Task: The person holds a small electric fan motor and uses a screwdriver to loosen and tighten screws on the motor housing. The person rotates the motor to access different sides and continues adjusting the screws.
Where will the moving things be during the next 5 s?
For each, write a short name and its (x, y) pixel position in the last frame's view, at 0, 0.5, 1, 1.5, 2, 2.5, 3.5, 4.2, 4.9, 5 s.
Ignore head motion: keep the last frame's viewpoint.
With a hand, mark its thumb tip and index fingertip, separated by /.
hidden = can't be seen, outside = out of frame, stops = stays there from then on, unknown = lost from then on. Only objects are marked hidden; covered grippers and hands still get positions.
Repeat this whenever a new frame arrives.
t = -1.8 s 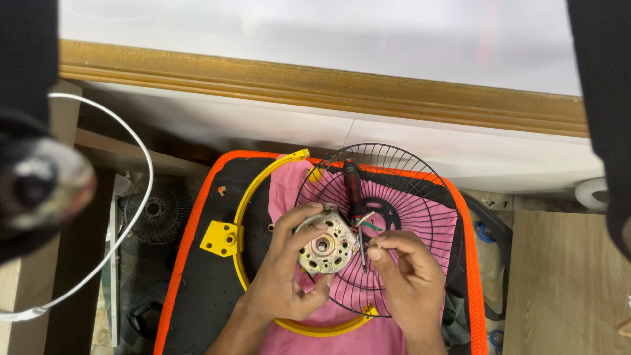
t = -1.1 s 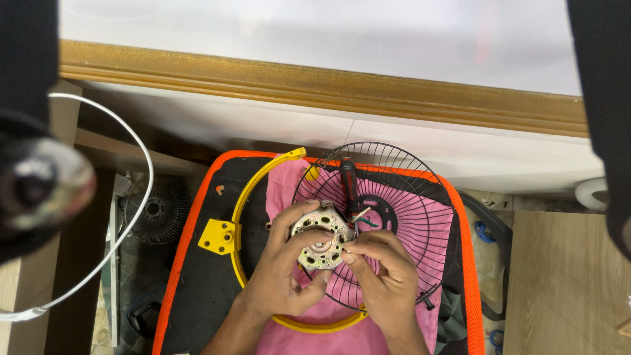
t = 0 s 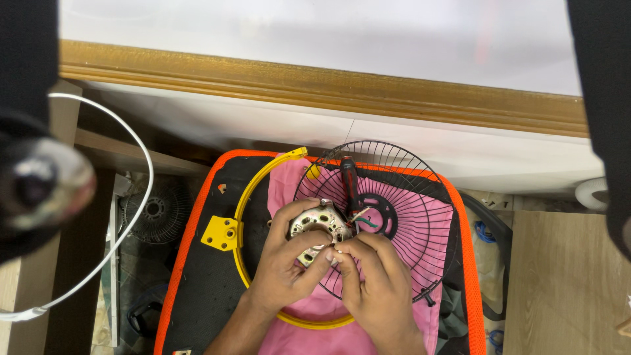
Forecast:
small metal fan motor: (319, 236) (320, 236) (322, 238) (326, 238) (330, 236) (332, 232) (323, 232) stops
red and black screwdriver: (352, 199) (352, 199) (352, 199) (352, 199) (352, 199) (352, 199) (395, 212) (347, 242) stops
small metal screw: (333, 248) (337, 248) (333, 254) (342, 249) (354, 244) hidden hidden hidden hidden hidden
left hand: (331, 252)/(328, 240) (336, 258)/(333, 242) (333, 261)/(332, 241) (343, 262)/(338, 246) (348, 257)/(345, 242) (349, 246)/(350, 233) (338, 245)/(336, 232) stops
right hand: (337, 252)/(344, 244) (341, 264)/(340, 248) (337, 261)/(342, 251) (346, 260)/(349, 254) (354, 254)/(358, 250) (369, 231)/(378, 220) (404, 239)/(397, 257) (365, 276)/(368, 299) (357, 272)/(368, 294) (354, 273)/(369, 295)

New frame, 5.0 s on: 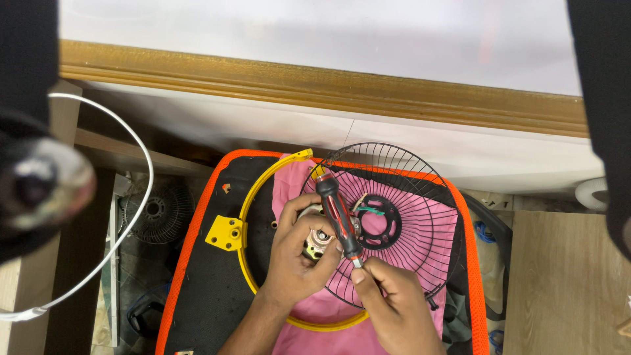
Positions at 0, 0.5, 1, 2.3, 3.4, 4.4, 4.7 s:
red and black screwdriver: (349, 243) (349, 241) (350, 235) (371, 235) (360, 238) (364, 244) (357, 257)
left hand: (338, 242)/(333, 232) (339, 241)/(333, 232) (338, 240)/(333, 232) (344, 248)/(333, 204) (335, 240)/(321, 197) (327, 229)/(312, 190) (325, 225)/(308, 188)
right hand: (356, 272)/(370, 295) (354, 272)/(367, 293) (354, 268)/(367, 288) (370, 265)/(376, 290) (360, 270)/(365, 294) (361, 279)/(364, 300) (357, 293)/(370, 310)

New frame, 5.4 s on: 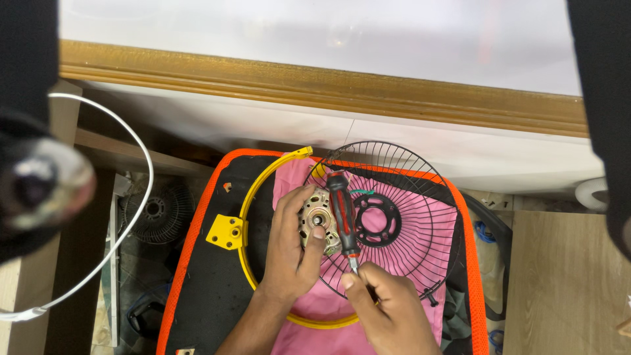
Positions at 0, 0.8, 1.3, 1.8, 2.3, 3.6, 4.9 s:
red and black screwdriver: (349, 245) (339, 250) (340, 258) (365, 260) (353, 269) (363, 268) (356, 264)
right hand: (348, 280)/(367, 301) (336, 288)/(360, 303) (338, 299)/(355, 310) (353, 298)/(368, 315) (341, 307)/(359, 320) (353, 311)/(372, 327) (355, 306)/(373, 326)

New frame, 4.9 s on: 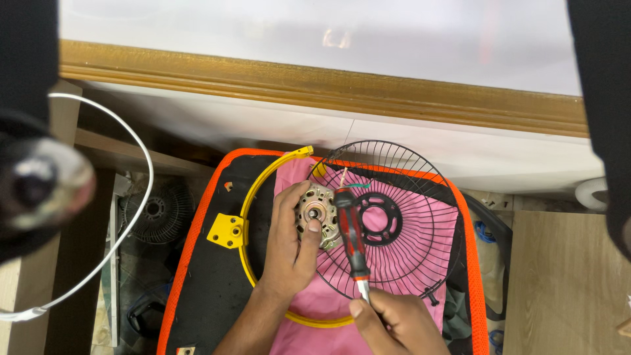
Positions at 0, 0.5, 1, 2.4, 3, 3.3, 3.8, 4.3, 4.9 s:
small metal fan motor: (319, 217) (319, 215) (319, 216) (318, 219) (319, 219) (318, 219) (340, 238) (344, 239) (348, 241)
red and black screwdriver: (357, 263) (355, 289) (349, 265) (357, 226) (352, 195) stops
left hand: (315, 219)/(304, 185) (313, 217)/(303, 183) (312, 217)/(302, 184) (313, 226)/(325, 210) (347, 242)/(327, 205) (342, 237)/(324, 205) (356, 263)/(352, 235) (350, 263)/(355, 233) (354, 265)/(360, 237)
right hand: (355, 306)/(373, 326) (344, 335)/(370, 341) (353, 313)/(365, 326) (350, 246)/(347, 266) (347, 248)/(353, 239) (349, 251)/(358, 231) (352, 260)/(363, 214) (336, 264)/(348, 217) (340, 265)/(355, 217)

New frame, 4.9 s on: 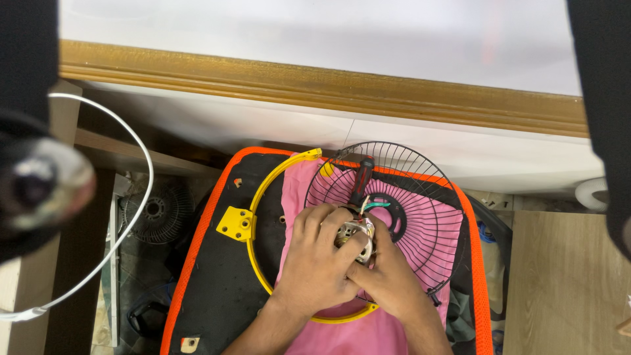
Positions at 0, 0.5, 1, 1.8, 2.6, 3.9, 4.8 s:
small metal fan motor: (351, 240) (355, 239) (351, 239) (321, 229) (250, 225) (334, 240) (329, 229)
red and black screwdriver: (359, 192) (359, 192) (359, 192) (359, 192) (359, 192) (417, 199) (453, 226)
left hand: (358, 264)/(364, 235) (362, 263)/(364, 234) (354, 259)/(354, 225) (345, 259)/(307, 193) (200, 231)/(240, 190) (354, 275)/(335, 224) (334, 259)/(330, 211)
right hand: (343, 264)/(357, 215) (346, 261)/(359, 214) (345, 262)/(357, 214) (342, 254)/(352, 211) (316, 226)/(350, 201) (407, 224)/(398, 230) (387, 250)/(379, 245)

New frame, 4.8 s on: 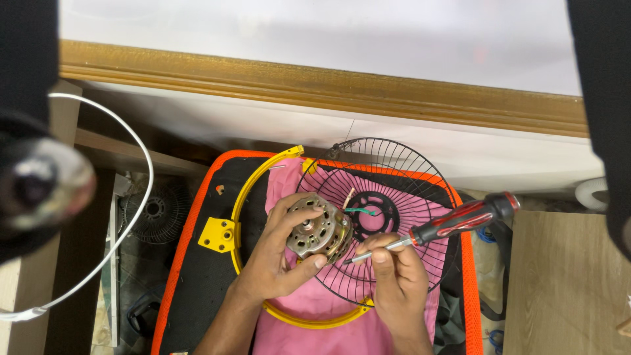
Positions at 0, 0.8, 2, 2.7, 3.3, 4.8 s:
red and black screwdriver: (431, 231) (376, 266) (325, 211) (363, 199) (323, 216) (337, 210)
small metal screw: (344, 263) (321, 263) hidden hidden hidden hidden
left hand: (323, 261)/(320, 213) (312, 267)/(316, 212) (329, 273)/(326, 217) (326, 262)/(329, 224) (326, 270)/(323, 235) (337, 267)/(328, 225)
right hand: (378, 252)/(370, 247) (333, 262)/(333, 258) (320, 246)/(323, 230) (334, 233)/(335, 225) (320, 247)/(322, 235) (325, 245)/(327, 237)

